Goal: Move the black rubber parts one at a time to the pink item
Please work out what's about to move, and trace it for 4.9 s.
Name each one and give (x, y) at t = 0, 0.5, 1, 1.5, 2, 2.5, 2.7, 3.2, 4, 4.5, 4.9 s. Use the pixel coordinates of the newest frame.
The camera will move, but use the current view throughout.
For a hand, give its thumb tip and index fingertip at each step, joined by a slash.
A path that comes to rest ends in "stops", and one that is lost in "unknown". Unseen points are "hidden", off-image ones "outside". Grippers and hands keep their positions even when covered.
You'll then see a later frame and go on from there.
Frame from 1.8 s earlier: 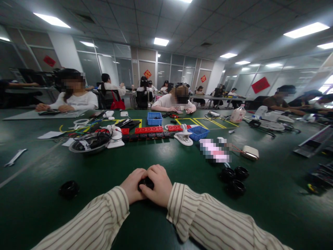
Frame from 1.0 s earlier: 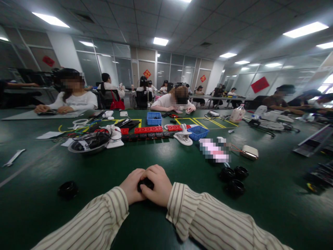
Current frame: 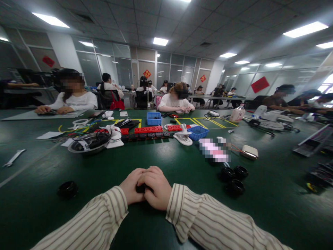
small black threaded ring: (144, 186) (146, 181) (146, 180) (145, 183) (146, 181) (146, 179) (146, 181) (146, 179) (146, 179) (144, 184) (146, 180)
right hand: (147, 192)/(139, 190) (142, 186)/(142, 179) (140, 186)/(142, 174) (147, 189)/(139, 184) (143, 186)/(141, 179) (140, 186)/(143, 174) (142, 184)/(143, 178) (140, 186)/(142, 174) (140, 186)/(143, 174) (146, 188)/(140, 187) (140, 185)/(143, 175)

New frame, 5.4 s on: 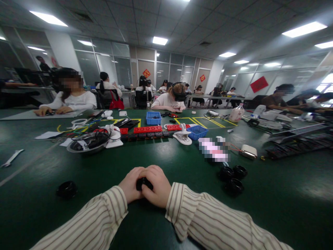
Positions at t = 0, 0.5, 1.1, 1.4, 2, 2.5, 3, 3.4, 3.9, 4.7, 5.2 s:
right hand: (144, 187)/(138, 182) (142, 183)/(143, 177) (142, 184)/(142, 173) (142, 183)/(143, 178) (141, 183)/(143, 176) (143, 184)/(141, 174) (146, 186)/(139, 182) (142, 183)/(143, 176) (143, 182)/(142, 173) (141, 184)/(143, 173) (144, 186)/(139, 180)

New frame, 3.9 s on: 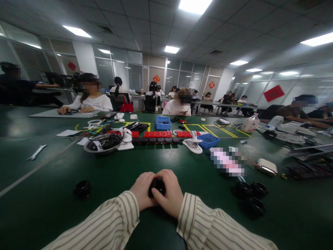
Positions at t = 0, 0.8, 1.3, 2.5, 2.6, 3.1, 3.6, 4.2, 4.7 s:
black round rubber housing: (155, 191) (155, 191) (152, 193) (153, 190) (153, 191) (152, 192) (153, 191) (154, 186) (151, 180)
small black threaded ring: (158, 185) (159, 188) (159, 191) (159, 187) (159, 188) (159, 190) (159, 188) (177, 168) (180, 172)
left hand: (158, 198)/(158, 181) (158, 199)/(159, 183) (157, 200)/(161, 182) (157, 197)/(156, 183) (155, 196)/(157, 184) (156, 198)/(159, 180) (156, 198)/(160, 183) (158, 193)/(158, 181) (158, 188)/(153, 173)
right hand: (156, 190)/(155, 180) (153, 191)/(155, 180) (157, 195)/(152, 187) (151, 191)/(155, 182) (153, 190)/(155, 183) (154, 195)/(152, 183) (153, 191)/(154, 183) (170, 167)/(176, 168) (162, 175)/(162, 162)

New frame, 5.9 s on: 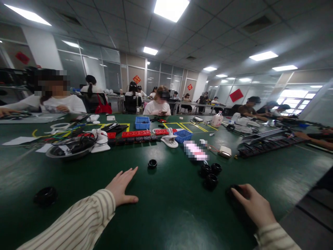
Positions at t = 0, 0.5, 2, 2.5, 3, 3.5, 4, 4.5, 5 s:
black round rubber housing: (201, 196) (223, 179) stops
small black threaded ring: (152, 164) (152, 164) (254, 199) (225, 178) (228, 179) (227, 180) (226, 179) (196, 166) hidden
black round rubber housing: (46, 197) (46, 197) (46, 197) (46, 197) hidden hidden hidden (153, 169) hidden

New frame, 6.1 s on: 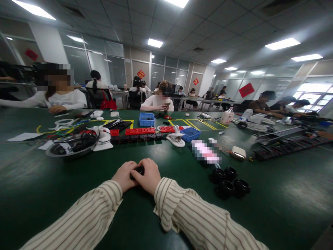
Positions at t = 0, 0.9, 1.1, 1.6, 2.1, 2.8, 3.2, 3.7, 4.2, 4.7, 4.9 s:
small black threaded ring: (140, 169) (139, 171) (138, 173) (139, 170) (137, 174) (136, 176) (139, 171) (136, 174) (139, 171) stops
black round rubber housing: (138, 174) (137, 175) (133, 176) (137, 175) (133, 178) (133, 179) (137, 175) (132, 176) (134, 176) stops
right hand: (132, 172)/(139, 169) (132, 174)/(136, 170) (135, 176)/(133, 174) (130, 174)/(137, 169) (134, 178)/(131, 175) (135, 179)/(131, 180) (131, 173)/(138, 171) (134, 178)/(130, 173) (135, 173)/(135, 172) (134, 170)/(137, 167) (134, 171)/(138, 170)

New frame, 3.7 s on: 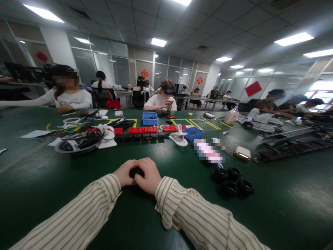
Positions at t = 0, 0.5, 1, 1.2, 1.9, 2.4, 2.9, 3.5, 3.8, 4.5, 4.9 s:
left hand: (138, 180)/(142, 168) (140, 179)/(142, 172) (143, 181)/(146, 168) (142, 179)/(143, 171) (144, 182)/(143, 169) (138, 180)/(142, 174) (140, 178)/(139, 172) stops
right hand: (137, 175)/(133, 171) (137, 170)/(137, 169) (137, 168)/(140, 165) (136, 168)/(141, 168) (136, 168)/(141, 165) (138, 175)/(133, 179) (135, 168)/(141, 166) (136, 174)/(134, 169) (133, 171)/(140, 167) (135, 169)/(140, 167) (139, 175)/(132, 172)

